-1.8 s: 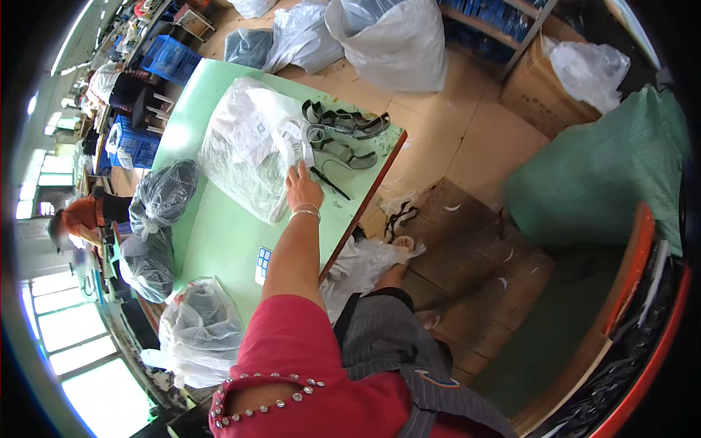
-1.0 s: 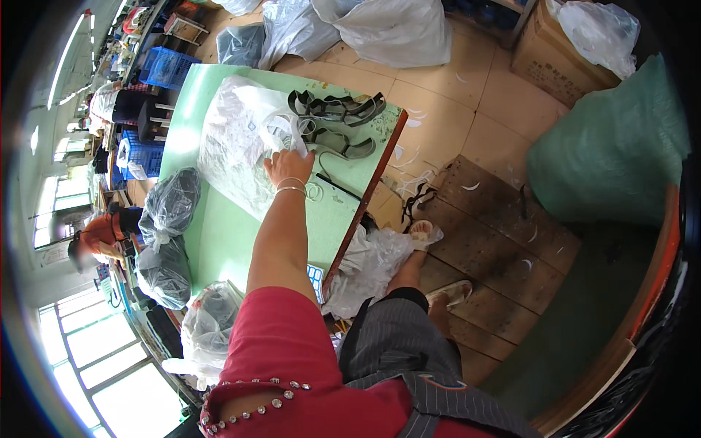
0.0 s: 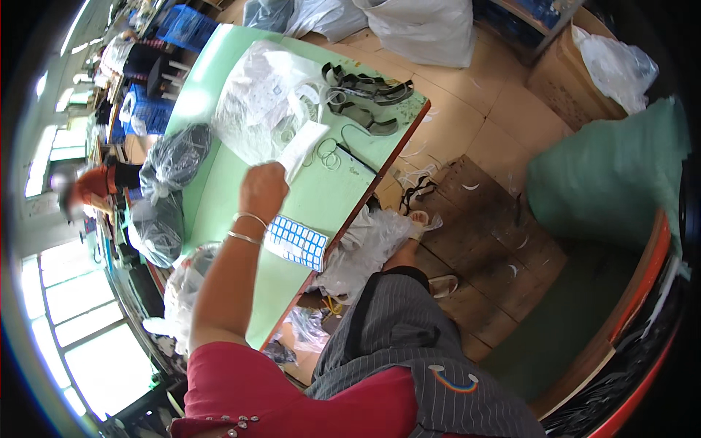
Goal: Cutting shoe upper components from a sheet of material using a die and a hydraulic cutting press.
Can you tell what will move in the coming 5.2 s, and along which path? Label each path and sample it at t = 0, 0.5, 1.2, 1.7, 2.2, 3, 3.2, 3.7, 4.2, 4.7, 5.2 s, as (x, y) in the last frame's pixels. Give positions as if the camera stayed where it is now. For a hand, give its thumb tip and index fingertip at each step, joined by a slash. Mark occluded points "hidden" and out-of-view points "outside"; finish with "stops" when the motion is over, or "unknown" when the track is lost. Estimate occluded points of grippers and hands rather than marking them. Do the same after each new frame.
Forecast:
white paper notepad: (301, 149) (310, 190) (322, 205) (322, 205) (322, 205) (322, 205) (322, 205) (322, 205) (322, 205) (322, 205) hidden
left hand: (280, 182)/(278, 181) (347, 207)/(340, 198) (376, 290)/(372, 287) (396, 321)/(390, 313) (396, 313)/(391, 307) (384, 311)/(380, 307) (378, 309)/(376, 307) (380, 302)/(377, 297) (388, 293)/(382, 286) (421, 301)/(412, 296) (450, 269)/(449, 263)
right hand: outside outside (573, 435)/(574, 431) (563, 436)/(565, 430) (569, 436)/(572, 430) (593, 419)/(598, 413) (597, 416)/(602, 410) (588, 420)/(593, 415) (564, 427)/(569, 423) (511, 428)/(512, 423) (537, 428)/(538, 423)

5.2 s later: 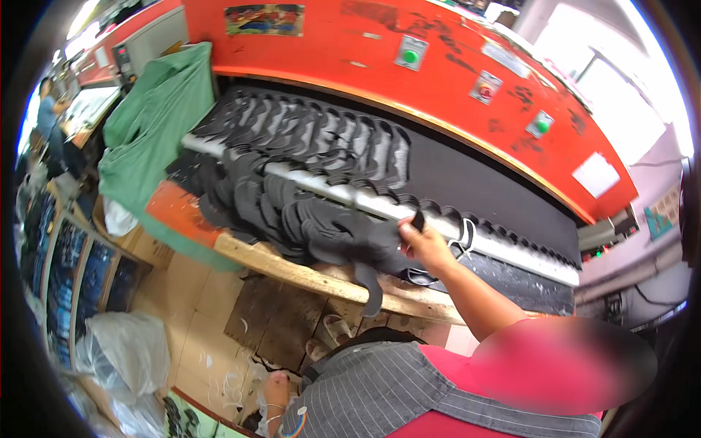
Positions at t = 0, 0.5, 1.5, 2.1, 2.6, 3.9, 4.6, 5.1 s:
wavy metal cutting die: (421, 263) (428, 262) (438, 162) (415, 154) (414, 163) hidden (434, 157) (449, 144)
layered black material sheet: (438, 175) (438, 175) (438, 175) (445, 173) (450, 182) hidden (479, 154) (479, 154)
sliding press table with wooden edge: (350, 287) (396, 292) (393, 299) (393, 299) (395, 294) (429, 251) (411, 293) (411, 293)
left hand: (285, 381)/(284, 380) (356, 285)/(359, 277) (405, 194)/(398, 180) (394, 201)/(395, 185) (394, 194)/(395, 182) (432, 269)/(435, 247) (425, 198)/(419, 160) (398, 210)/(391, 175)
right hand: (399, 227)/(399, 221) (425, 283)/(416, 251) (437, 202)/(440, 168) (399, 201)/(417, 166) (398, 197)/(414, 160) (452, 274)/(462, 252) (434, 197)/(431, 187) (470, 140)/(467, 144)

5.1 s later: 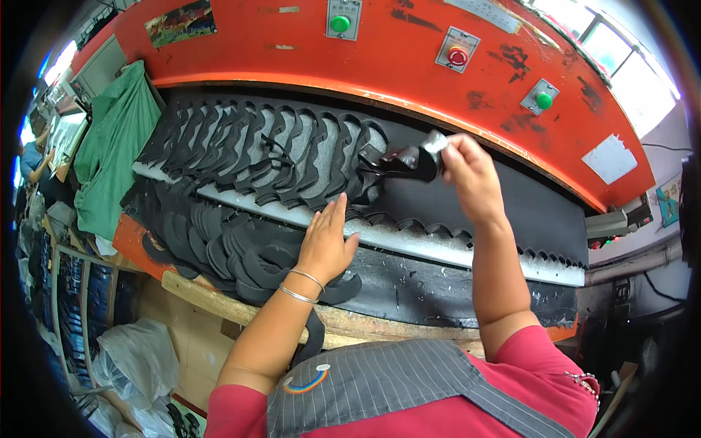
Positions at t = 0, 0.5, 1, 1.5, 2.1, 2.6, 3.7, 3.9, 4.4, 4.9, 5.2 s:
wavy metal cutting die: (403, 161) (422, 246) (462, 202) (398, 161) (400, 165) (408, 202) hidden hidden (400, 165) (431, 205) (447, 256)
layered black material sheet: (422, 197) (422, 197) (422, 197) (422, 197) (448, 169) (448, 221) (451, 205) (452, 203) (454, 185) stops
sliding press table with wooden edge: (356, 326) (356, 326) (356, 326) (356, 326) (356, 326) (356, 326) (395, 297) (398, 303) (381, 325) stops
stack of wavy black cut pieces: (405, 168) (405, 260) (236, 280) (319, 249) stops
stack of wavy black cut pieces: hidden hidden hidden hidden hidden hidden hidden hidden hidden (421, 213) (425, 257)
left hand: (352, 236)/(340, 195) (429, 267)/(431, 253) (217, 237)/(235, 243) (369, 215)/(368, 194) (373, 216)/(375, 202) (312, 145)/(313, 140) (386, 317)/(389, 298) (384, 324)/(388, 306) (376, 238)/(372, 207) (412, 256)/(394, 199) (464, 300)/(458, 262)
right hand: (439, 151)/(437, 155) (454, 276)/(450, 268) (458, 239)/(460, 230) (389, 216)/(394, 193) (383, 218)/(404, 174) (534, 194)/(571, 171) (411, 321)/(424, 300) (413, 327)/(422, 306) (388, 209)/(390, 201) (451, 236)/(454, 226) (469, 288)/(462, 278)

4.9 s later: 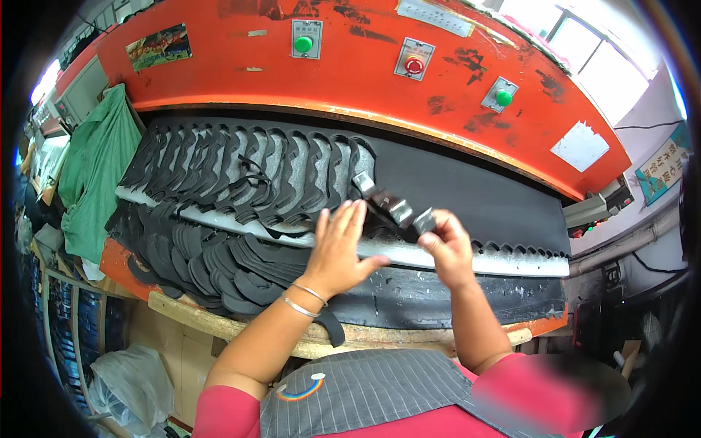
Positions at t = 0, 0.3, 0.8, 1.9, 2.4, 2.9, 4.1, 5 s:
wavy metal cutting die: (394, 206) (413, 254) (476, 212) (391, 172) (398, 198) hidden (399, 170) (427, 266)
layered black material sheet: (422, 181) (422, 181) (422, 181) (452, 202) (437, 192) stops
stack of wavy black cut pieces: (392, 217) (400, 260) (232, 283) (310, 266) stops
left hand: (386, 259)/(362, 205) (440, 297)/(430, 260) (211, 240)/(232, 247) (371, 230)/(371, 212) (316, 173)/(312, 160) (266, 139)/(262, 159) (391, 234)/(384, 216) (445, 322)/(444, 280)
right hand: (421, 235)/(424, 225) (444, 284)/(437, 275) (472, 253)/(475, 248) (381, 228)/(400, 183) (457, 190)/(502, 157) (538, 163)/(554, 146) (400, 213)/(401, 200) (458, 301)/(455, 296)

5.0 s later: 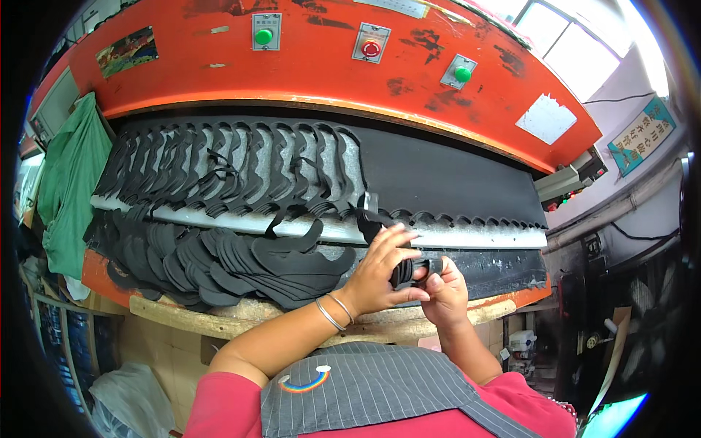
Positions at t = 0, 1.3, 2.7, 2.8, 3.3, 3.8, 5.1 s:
wavy metal cutting die: (396, 241) (473, 166) (473, 166) (473, 166) (473, 166) (442, 166) (380, 169)
layered black material sheet: (405, 175) (405, 175) (447, 176) (448, 187) (463, 190) (463, 190) (428, 188)
stack of wavy black cut pieces: (396, 263) (405, 181) (403, 184) (406, 190) (418, 213) (400, 235) (401, 230)
left hand: (424, 299)/(417, 256) (369, 159)/(357, 151) (376, 147)/(336, 166) (380, 151)/(341, 170) (372, 187)/(356, 179) (422, 252)/(410, 235) (360, 228)/(360, 204)
right hand: (434, 276)/(431, 271) (528, 183)/(534, 183) (529, 186)/(528, 197) (535, 196)/(533, 207) (513, 196)/(522, 183) (424, 205)/(437, 169) (368, 221)/(384, 175)

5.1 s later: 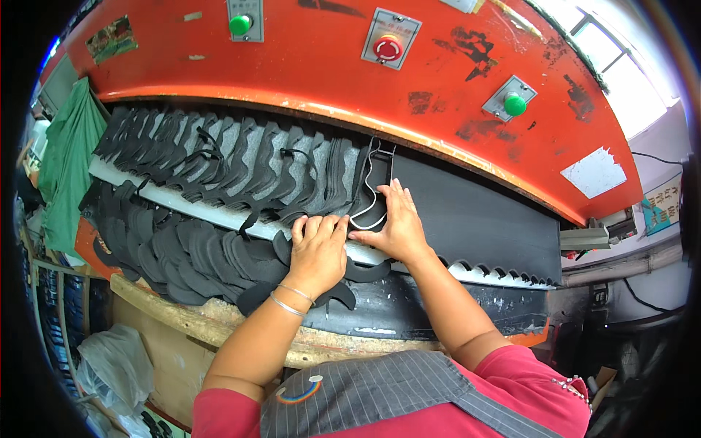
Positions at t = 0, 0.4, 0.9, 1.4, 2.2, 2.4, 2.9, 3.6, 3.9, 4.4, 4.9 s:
wavy metal cutting die: (375, 184) (380, 222) hidden hidden (394, 184) (380, 180) (472, 228) (449, 223) (455, 223) (463, 272) (554, 299)
layered black material sheet: (433, 208) (473, 201) stops
sliding press table with wooden edge: (334, 348) (334, 348) (334, 348) (354, 305) (348, 363) stops
wavy black cut piece: hidden hidden hidden hidden hidden hidden (399, 206) (155, 171) (241, 260) hidden hidden
stack of wavy black cut pieces: hidden hidden hidden hidden hidden hidden (459, 222) (433, 216) (436, 214) (401, 261) (278, 269)
left hand: (342, 245)/(346, 218) (258, 166)/(257, 152) (201, 145)/(200, 172) (354, 333)/(348, 330) (353, 225)/(347, 187) (340, 236)/(336, 206) (372, 211)/(370, 178) (138, 154)/(150, 151) (279, 274)/(282, 246) (425, 287)/(413, 248) (204, 236)/(224, 256)
right hand: (354, 237)/(383, 187) (543, 181)/(578, 162) (539, 191)/(566, 178) (389, 348)/(399, 329) (374, 236)/(376, 221) (362, 228)/(366, 224) (470, 252)/(479, 238) (411, 273)/(423, 268) (414, 268)/(427, 262) (422, 268)/(420, 263) (535, 311)/(536, 298)

